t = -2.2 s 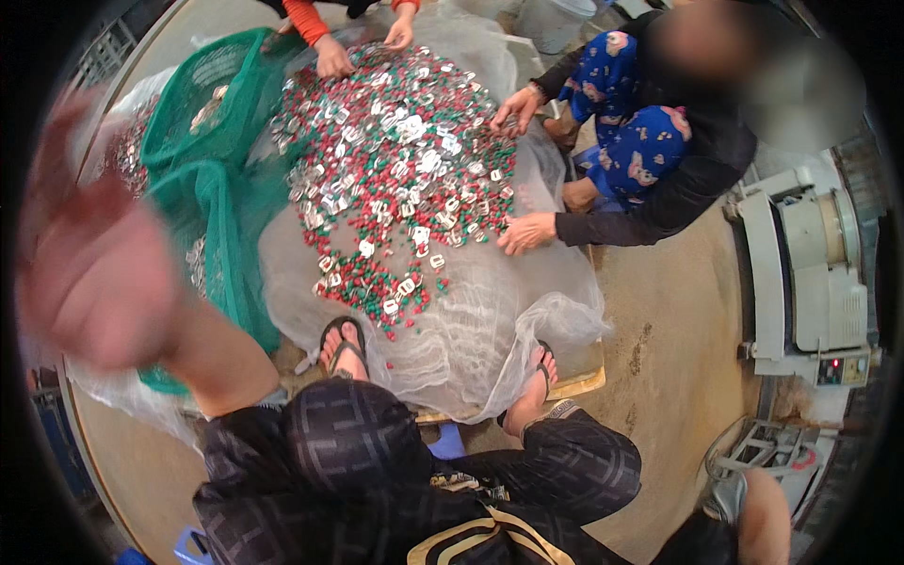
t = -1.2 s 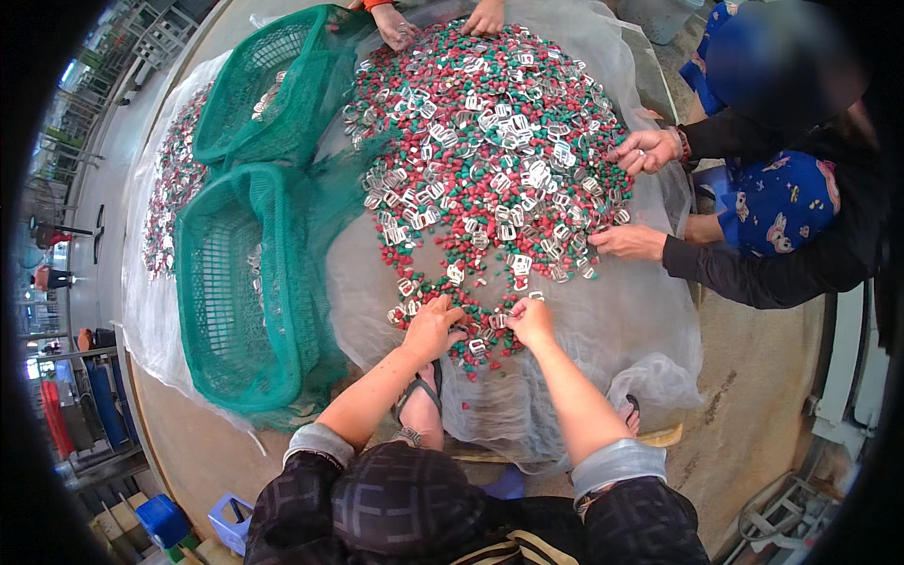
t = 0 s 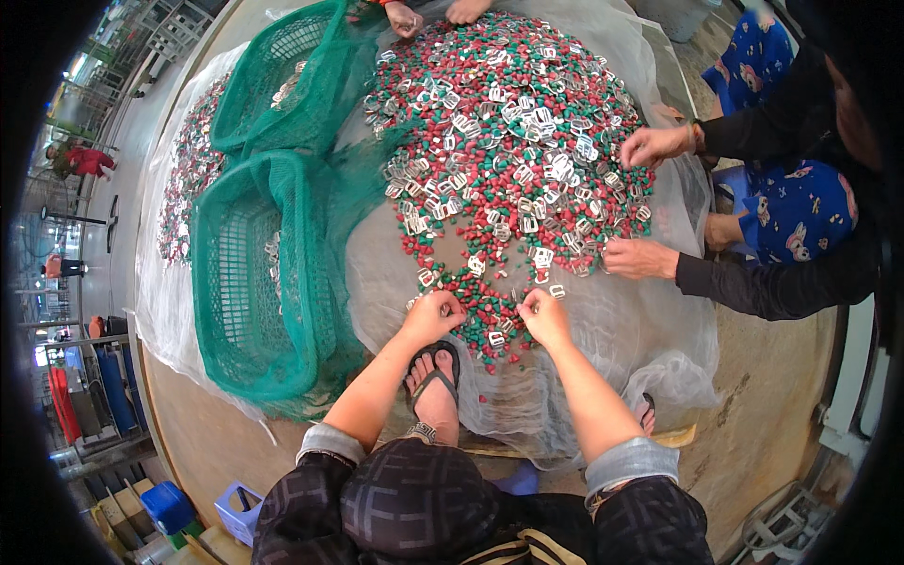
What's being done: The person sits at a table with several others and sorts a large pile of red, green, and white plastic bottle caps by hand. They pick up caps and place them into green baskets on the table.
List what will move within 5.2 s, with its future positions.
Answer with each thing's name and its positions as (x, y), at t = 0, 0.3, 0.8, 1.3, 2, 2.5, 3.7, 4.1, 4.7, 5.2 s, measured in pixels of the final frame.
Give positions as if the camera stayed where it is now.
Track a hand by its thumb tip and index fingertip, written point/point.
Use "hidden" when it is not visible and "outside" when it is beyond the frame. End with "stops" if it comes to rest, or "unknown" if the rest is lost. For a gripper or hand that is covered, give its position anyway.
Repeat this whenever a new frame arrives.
handful of silver metal buckles: (445, 309) (411, 297) (401, 288) (418, 283) (407, 309) (411, 304) (451, 301) (486, 337) (459, 330) (462, 308)
handful of silver metal buckles: (528, 307) (532, 308) (539, 311) (519, 318) (502, 332) (506, 327) (516, 322) (514, 337) (510, 334) hidden
left hand: (460, 316)/(450, 313) (426, 289)/(420, 287) (407, 277)/(408, 269) (431, 284)/(423, 277) (414, 319)/(408, 305) (424, 310)/(410, 306) (478, 312)/(469, 310) (491, 350)/(488, 340) (461, 321)/(468, 315) (485, 309)/(477, 303)
right hand: (518, 311)/(528, 302) (515, 320)/(514, 294) (536, 303)/(536, 304) (517, 321)/(519, 313) (506, 334)/(506, 318) (506, 333)/(508, 316) (506, 332)/(516, 324) (515, 345)/(518, 334) (503, 320)/(503, 315) (501, 285)/(480, 281)

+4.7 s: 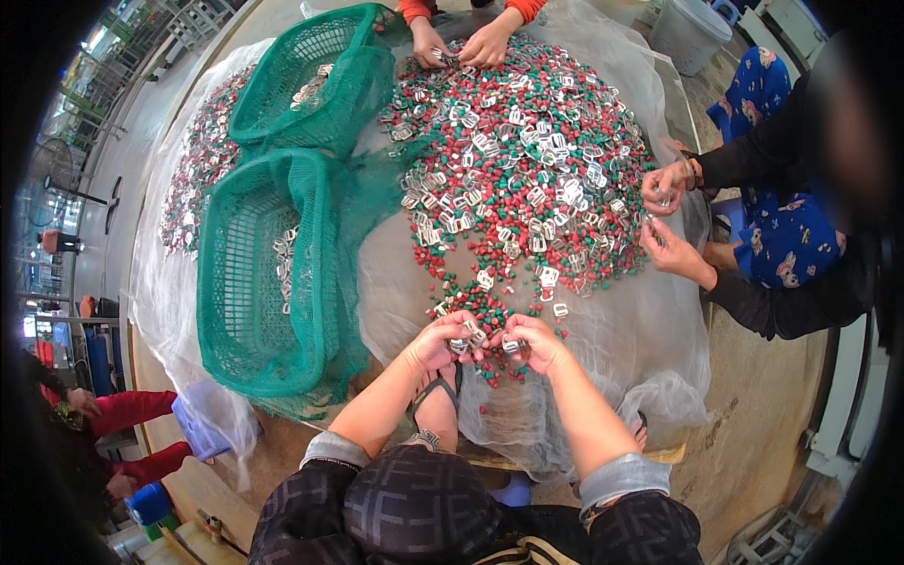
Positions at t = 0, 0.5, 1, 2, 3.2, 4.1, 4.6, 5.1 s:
handful of silver metal buckles: (465, 339) (467, 319) (374, 293) hidden hidden hidden hidden hidden
left hand: (467, 331)/(474, 325) (489, 320)/(482, 314) (383, 281)/(375, 278) (448, 321)/(436, 306) (483, 284)/(480, 267) (406, 226)/(402, 221) (459, 269)/(451, 257) (471, 274)/(462, 270)
right hand: (507, 331)/(507, 327) (508, 298)/(486, 293) (509, 284)/(497, 283) (497, 353)/(499, 331) (509, 353)/(507, 343) (551, 311)/(557, 306) (540, 315)/(544, 312) (537, 310)/(535, 309)

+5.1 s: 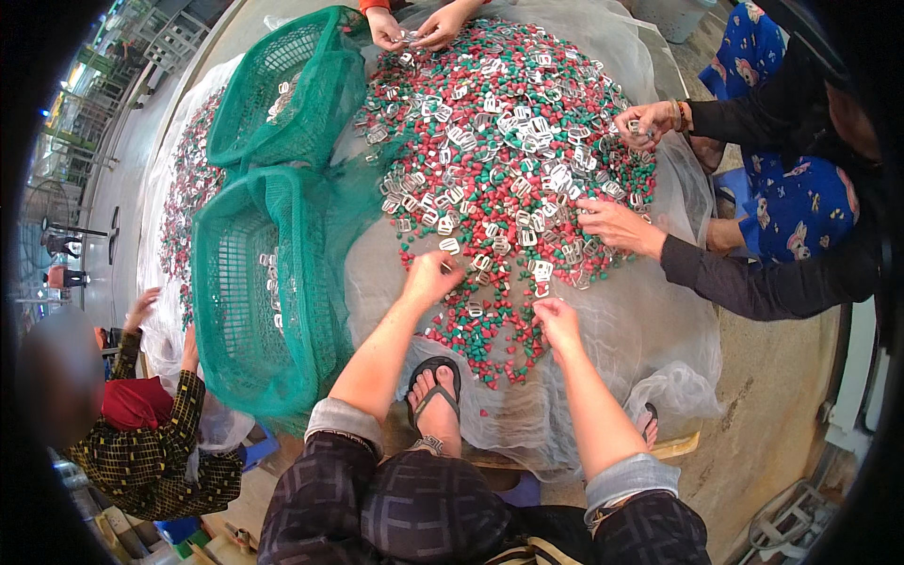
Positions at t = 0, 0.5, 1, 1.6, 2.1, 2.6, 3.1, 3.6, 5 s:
handful of silver metal buckles: (446, 266) (458, 259) (486, 311) (269, 99) hidden hidden hidden hidden hidden
handful of silver metal buckles: hidden hidden hidden hidden hidden hidden hidden (479, 283) (440, 279)
handful of silver metal buckles: hidden hidden hidden hidden hidden hidden hidden (561, 309) (575, 323)
left hand: (463, 276)/(453, 271) (465, 274)/(458, 262) (500, 320)/(500, 308) (296, 108)/(278, 112) (503, 295)/(506, 243) (508, 268)/(536, 236) (460, 317)/(473, 289) (494, 291)/(490, 287) (450, 288)/(448, 280)
right hand: (535, 306)/(533, 306) (546, 285)/(521, 295) (534, 277)/(503, 282) (542, 285)/(543, 281) (563, 293)/(577, 285) (559, 299)/(567, 293) (533, 313)/(551, 301) (562, 301)/(562, 300) (578, 307)/(572, 302)

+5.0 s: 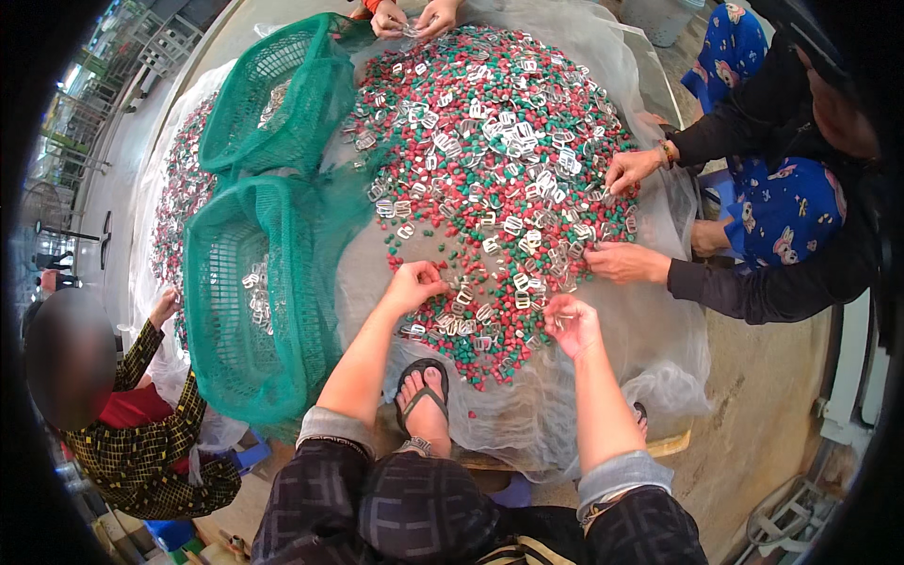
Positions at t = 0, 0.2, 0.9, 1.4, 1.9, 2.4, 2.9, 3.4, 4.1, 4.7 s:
handful of silver metal buckles: (427, 278) (417, 272) (422, 283) (425, 290) (440, 290) (455, 303) (459, 304) (463, 305) (431, 316) (409, 321)
handful of silver metal buckles: (561, 321) (556, 324) (544, 336) (542, 327) (519, 327) hidden hidden hidden hidden (490, 338)
left hand: (436, 287)/(435, 279) (434, 275)/(429, 273) (463, 289)/(453, 280) (443, 292)/(436, 292) (452, 296)/(448, 293) (462, 316)/(461, 307) (482, 324)/(477, 313) (475, 311)/(473, 303) (440, 324)/(427, 319) (429, 328)/(425, 319)
right hand: (564, 305)/(557, 300) (528, 341)/(536, 334) (536, 329)/(543, 329) (536, 308)/(532, 308) (506, 338)/(510, 327) (490, 352)/(496, 348) (506, 332)/(510, 324) (518, 317)/(522, 320) (506, 368)/(508, 358) (473, 315)/(470, 319)

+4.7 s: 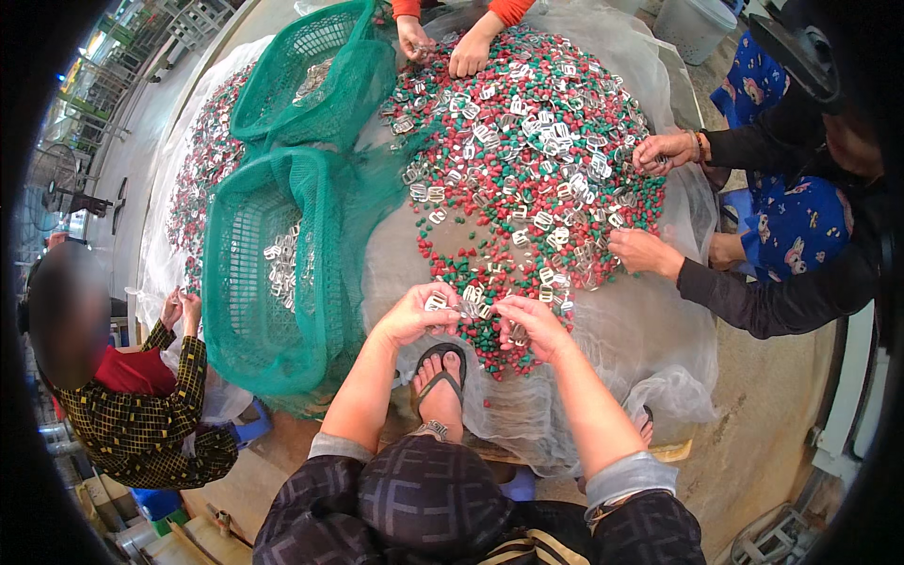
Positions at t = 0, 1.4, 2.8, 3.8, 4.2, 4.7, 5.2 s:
handful of silver metal buckles: (436, 307) (470, 305) (457, 294) (471, 308) (466, 303) stops
handful of silver metal buckles: (514, 331) (512, 316) (521, 292) (527, 308) hidden hidden hidden
left hand: (456, 315)/(453, 306) (481, 308)/(480, 301) (472, 287)/(475, 286) (451, 280)/(474, 277) (460, 297)/(472, 275) (470, 308)/(463, 283) (467, 306)/(457, 282)
right hand: (500, 306)/(496, 311) (516, 279)/(507, 283) (527, 286)/(519, 277) (535, 287)/(528, 286) (489, 299)/(495, 306) (504, 286)/(499, 302) (507, 287)/(502, 304)

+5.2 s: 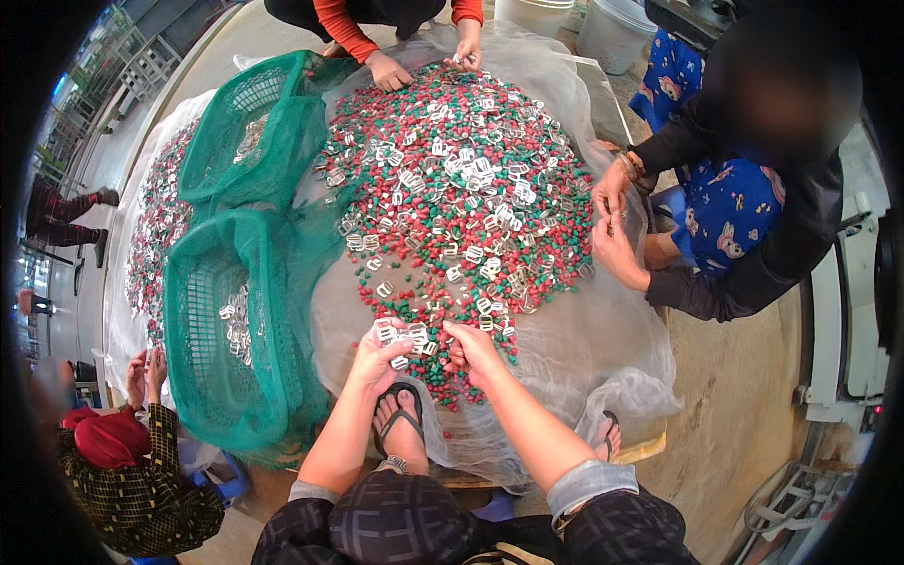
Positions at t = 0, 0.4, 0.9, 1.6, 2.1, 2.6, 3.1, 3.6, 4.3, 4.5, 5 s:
handful of silver metal buckles: (404, 339) (410, 340) (419, 347) (418, 343) (237, 311) hidden hidden hidden hidden hidden hidden
silver metal buckle: hidden hidden hidden hidden hidden hidden hidden (377, 340) (423, 358) (433, 361) (439, 356)
left hand: (410, 345)/(398, 324) (413, 343)/(407, 324) (380, 317)/(416, 318) (424, 334)/(420, 323) (236, 305)/(224, 297) (393, 334)/(387, 325) (421, 345)/(418, 325) (375, 338)/(375, 336) (424, 367)/(418, 356) (419, 354)/(418, 347) (423, 346)/(424, 341)
right hand: (446, 322)/(444, 339) (459, 317)/(450, 334) (446, 322)/(439, 333) (447, 323)/(436, 331) (486, 313)/(479, 318) (477, 330)/(472, 336) (484, 333)/(479, 339) (482, 334)/(477, 339) (429, 353)/(430, 354) (438, 348)/(438, 350) (440, 346)/(439, 348)

